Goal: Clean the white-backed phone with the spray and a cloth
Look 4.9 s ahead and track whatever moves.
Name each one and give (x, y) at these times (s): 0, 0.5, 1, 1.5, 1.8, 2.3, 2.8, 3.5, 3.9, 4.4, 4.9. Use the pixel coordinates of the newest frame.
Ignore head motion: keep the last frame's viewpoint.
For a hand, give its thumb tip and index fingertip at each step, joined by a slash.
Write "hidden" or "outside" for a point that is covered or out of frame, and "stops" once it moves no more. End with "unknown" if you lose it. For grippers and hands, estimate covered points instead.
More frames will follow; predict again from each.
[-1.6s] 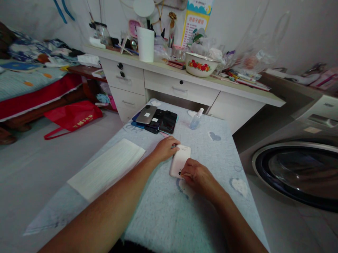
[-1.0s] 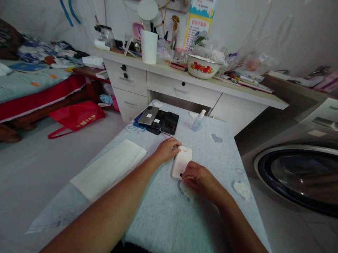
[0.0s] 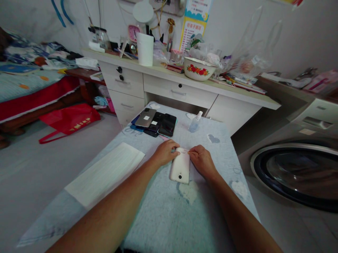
white-backed phone: (181, 167) (180, 165) (180, 165) (180, 165) (180, 165) (181, 165) (182, 165) (181, 166) (180, 168) (181, 158) (180, 167)
left hand: (178, 153)/(180, 148) (178, 153)/(180, 148) (178, 153)/(180, 149) (178, 153)/(181, 149) (178, 153)/(181, 147) (178, 154)/(181, 154) (183, 192)/(178, 164) (180, 184)/(177, 163) (179, 182)/(170, 160) (178, 181)/(168, 156) (179, 182)/(170, 158)
right hand: (191, 152)/(189, 153) (192, 177)/(187, 178) (191, 172)/(188, 175) (190, 149)/(188, 151) (191, 151)/(188, 152) (191, 177)/(187, 180) (190, 149)/(188, 151) (178, 145)/(177, 147) (175, 154)/(174, 157) (173, 171)/(171, 174) (175, 148)/(175, 151)

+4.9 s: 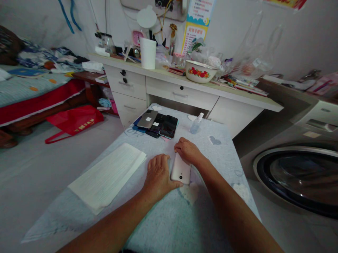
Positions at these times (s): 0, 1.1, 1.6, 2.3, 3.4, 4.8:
white-backed phone: (181, 168) (182, 167) (182, 166) (182, 166) (182, 165) (183, 161)
left hand: (180, 183)/(171, 159) (181, 184)/(179, 161) (181, 185)/(178, 161) (181, 184)/(178, 162) (176, 185)/(178, 162) (165, 182)/(179, 163)
right hand: (176, 149)/(176, 152) (180, 146)/(178, 148) (190, 148)/(189, 151) (194, 157)/(193, 160) (190, 180)/(186, 181) (176, 181)/(174, 185)

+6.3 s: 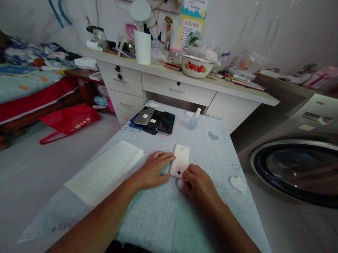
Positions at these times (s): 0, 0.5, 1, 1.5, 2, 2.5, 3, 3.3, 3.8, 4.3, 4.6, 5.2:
left hand: (165, 176)/(176, 158) (166, 176)/(177, 158) (167, 176)/(176, 158) (169, 177)/(176, 158) (168, 178)/(177, 158) (167, 177)/(177, 158) (170, 177)/(176, 158) (171, 178)/(176, 158) (173, 177)/(177, 158) (174, 176)/(178, 161) (180, 161)/(178, 151) (181, 162)/(175, 148)
right hand: (187, 181)/(185, 184) (176, 177)/(174, 181) (184, 180)/(181, 183) (190, 181)/(187, 183) (177, 177)/(175, 180) (180, 178)/(177, 182) (190, 181)/(188, 183) (188, 179)/(184, 182) (184, 169)/(181, 171) (182, 162)/(181, 165) (182, 149)/(181, 151) (178, 143)/(176, 143)

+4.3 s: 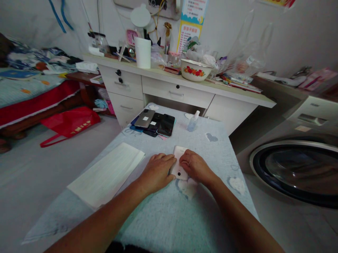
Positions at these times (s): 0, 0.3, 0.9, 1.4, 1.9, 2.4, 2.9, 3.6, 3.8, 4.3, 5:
left hand: (174, 177)/(178, 162) (180, 163)/(177, 153) (181, 163)/(175, 150) (180, 164)/(177, 149) (181, 163)/(177, 149) (180, 163)/(178, 150) (180, 163)/(178, 150) (180, 163)/(178, 152) (178, 162)/(177, 153) (181, 182)/(179, 159) (179, 180)/(180, 162)
right hand: (182, 163)/(181, 167) (182, 150)/(181, 153) (178, 145)/(176, 145) (186, 146)/(184, 148) (180, 145)/(177, 146) (189, 148)/(187, 149) (189, 158)/(187, 159) (191, 175)/(187, 178) (192, 180)/(190, 184) (192, 164)/(191, 164) (196, 156)/(195, 159)

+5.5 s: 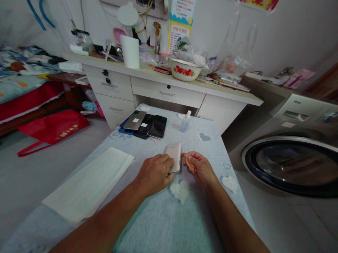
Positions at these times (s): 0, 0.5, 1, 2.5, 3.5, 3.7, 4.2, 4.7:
white-backed phone: (173, 157) (181, 156) (184, 157) (180, 159) stops
left hand: (170, 173)/(172, 167) (172, 163)/(179, 159) (173, 165)/(180, 160) (174, 164)/(180, 162) (173, 164)/(179, 160) (173, 164)/(179, 161) (171, 164)/(177, 163) (173, 164)/(177, 160)
right hand: (188, 156)/(186, 158) (197, 152)/(196, 152) (201, 150)/(198, 149) (189, 157)/(185, 154) (194, 154)/(189, 152) (193, 155)/(188, 152) (177, 164)/(170, 160) (190, 156)/(185, 153)

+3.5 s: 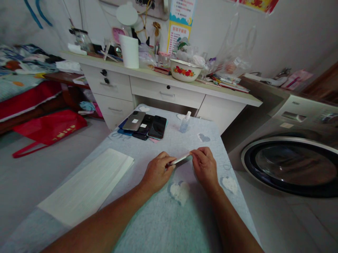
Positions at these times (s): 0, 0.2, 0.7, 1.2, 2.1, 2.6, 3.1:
white-backed phone: (181, 159) (182, 159) (182, 158) (180, 159) (181, 157) (174, 159) (180, 156)
right hand: (194, 155)/(189, 153) (194, 156)/(189, 153) (177, 165)/(170, 162) (190, 157)/(185, 154) (193, 155)/(188, 153) (181, 161)/(176, 157) (195, 153)/(190, 151)

